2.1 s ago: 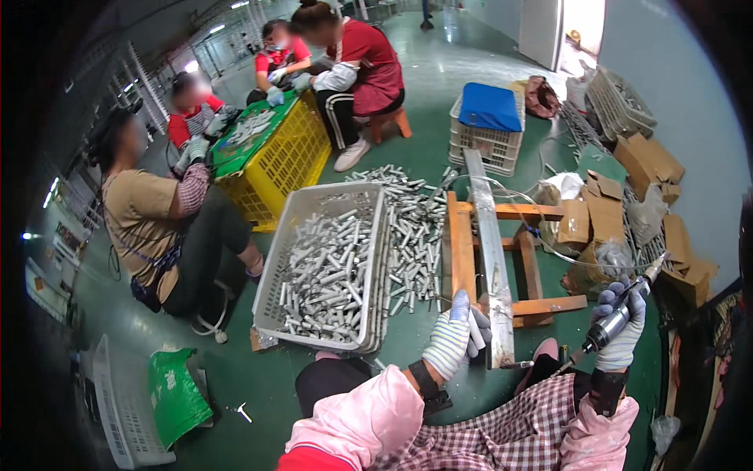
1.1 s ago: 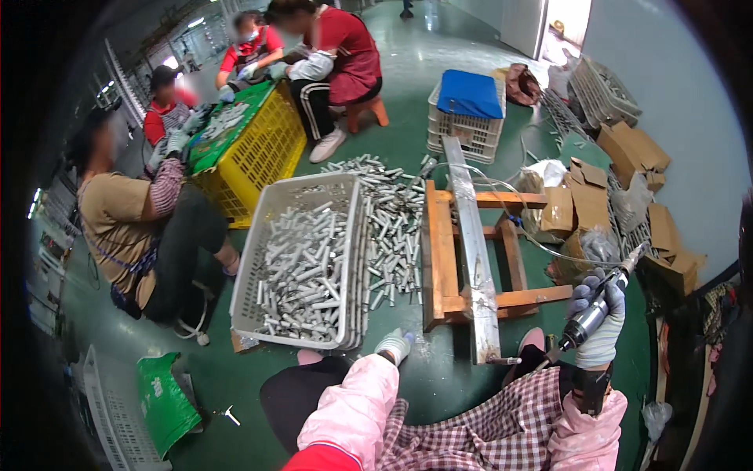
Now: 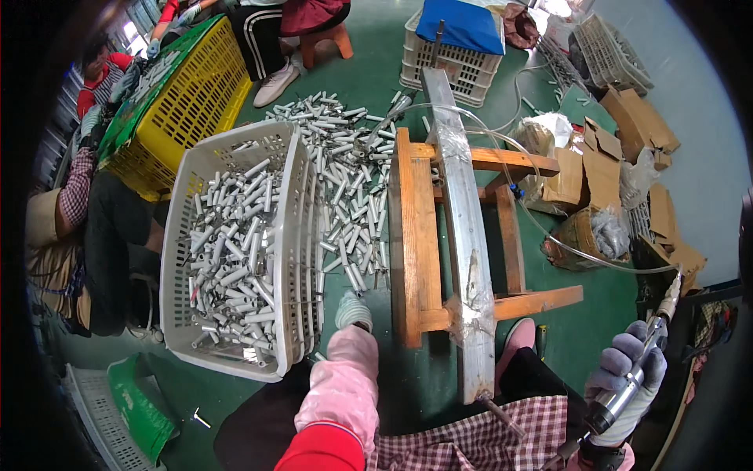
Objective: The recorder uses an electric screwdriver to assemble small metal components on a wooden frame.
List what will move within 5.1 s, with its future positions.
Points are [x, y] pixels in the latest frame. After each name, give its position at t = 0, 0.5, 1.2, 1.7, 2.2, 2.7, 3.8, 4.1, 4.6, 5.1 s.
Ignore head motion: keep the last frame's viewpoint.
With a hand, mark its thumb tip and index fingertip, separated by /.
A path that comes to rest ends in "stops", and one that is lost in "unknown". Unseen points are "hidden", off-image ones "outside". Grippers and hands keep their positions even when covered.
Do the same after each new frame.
pneumatic screwdriver: [621, 391] [618, 392] [612, 393] [611, 387] [630, 389] [639, 390] hidden hidden hidden hidden
small metal lever component: hidden hidden hidden hidden [362, 309] [500, 436] [516, 423] [517, 425] [515, 422] [517, 428]
left hand: [363, 298]/[353, 297] [363, 304]/[351, 305] [353, 299]/[355, 282] [357, 306]/[357, 301] [379, 318]/[378, 304] [535, 439]/[536, 417] [518, 430]/[522, 412] [522, 433]/[526, 415] stops
right hand: [662, 346]/[645, 327] [658, 349]/[638, 328] [654, 344]/[634, 323] [649, 347]/[632, 325] [667, 357]/[660, 339] [675, 364]/[669, 346] unknown

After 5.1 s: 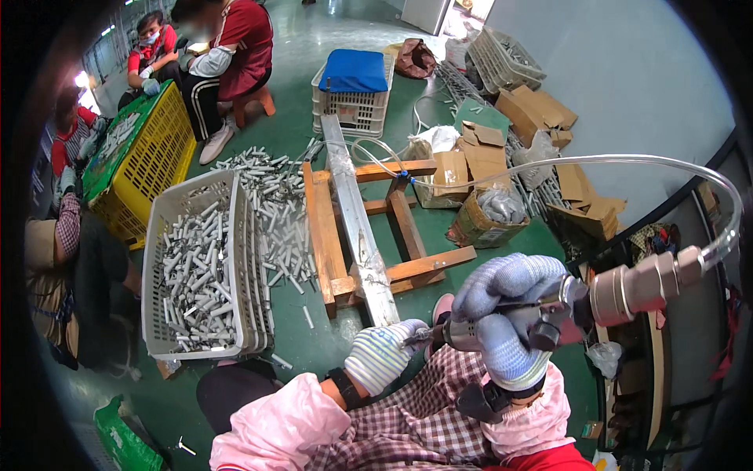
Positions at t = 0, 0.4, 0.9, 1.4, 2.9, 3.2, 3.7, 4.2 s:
pneumatic screwdriver: [541, 320] [530, 326] [517, 312] [520, 309] [501, 276] [498, 277] [490, 276] [485, 280]
small metal lever component: [416, 338] [415, 338] [420, 338] [423, 343] [348, 289] [346, 283] [222, 259] hidden
left hand: [420, 341]/[422, 329] [423, 344]/[424, 332] [424, 341]/[422, 334] [417, 340]/[418, 332] [358, 281]/[363, 278] [349, 283]/[346, 270] [220, 268]/[228, 266] [300, 328]/[293, 327]
right hand: [469, 335]/[493, 281] [447, 326]/[469, 281] [452, 328]/[470, 266] [452, 316]/[479, 262] [516, 245]/[507, 235] [511, 247]/[500, 236] [502, 243]/[491, 234] [500, 242]/[490, 236]

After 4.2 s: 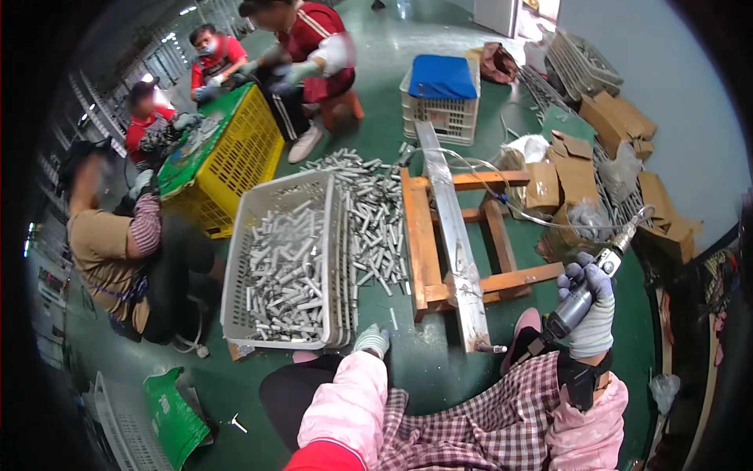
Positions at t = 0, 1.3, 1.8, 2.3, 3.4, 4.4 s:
pneumatic screwdriver: [576, 303] [580, 304] [602, 312] [633, 314] [634, 317] [622, 336]
small metal lever component: hidden [371, 287] [482, 329] [491, 347] [507, 351] [508, 353]
left hand: [384, 329]/[377, 326] [398, 296]/[391, 295] [507, 350]/[505, 332] [505, 356]/[506, 345] [506, 360]/[504, 340] [509, 359]/[504, 350]
right hand: [594, 266]/[584, 259] [602, 271]/[591, 259] [625, 282]/[616, 267] [666, 287]/[658, 263] [616, 313]/[633, 264] [574, 333]/[604, 283]

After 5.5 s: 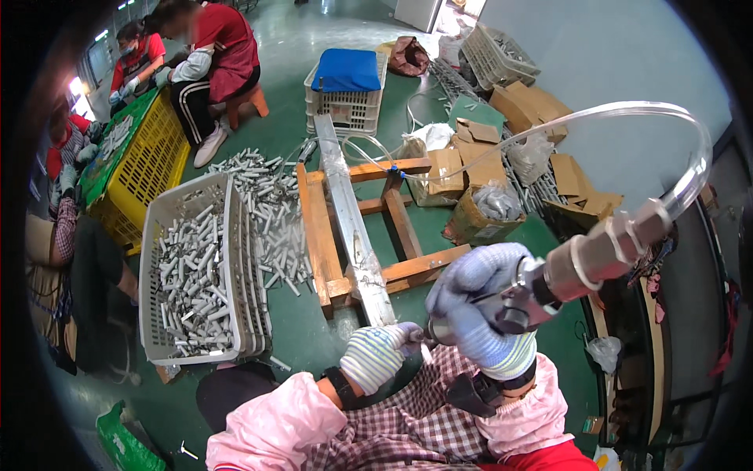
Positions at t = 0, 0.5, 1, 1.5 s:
pneumatic screwdriver: [512, 306] [555, 282] [517, 281] [499, 280]
small metal lever component: [422, 344] [424, 337] [367, 282] hidden
left hand: [418, 345]/[414, 335] [425, 345]/[424, 325] [392, 287]/[398, 292] [225, 285]/[241, 284]
right hand: [445, 309]/[465, 270] [574, 268]/[572, 228] [537, 247]/[528, 233] [515, 244]/[506, 230]

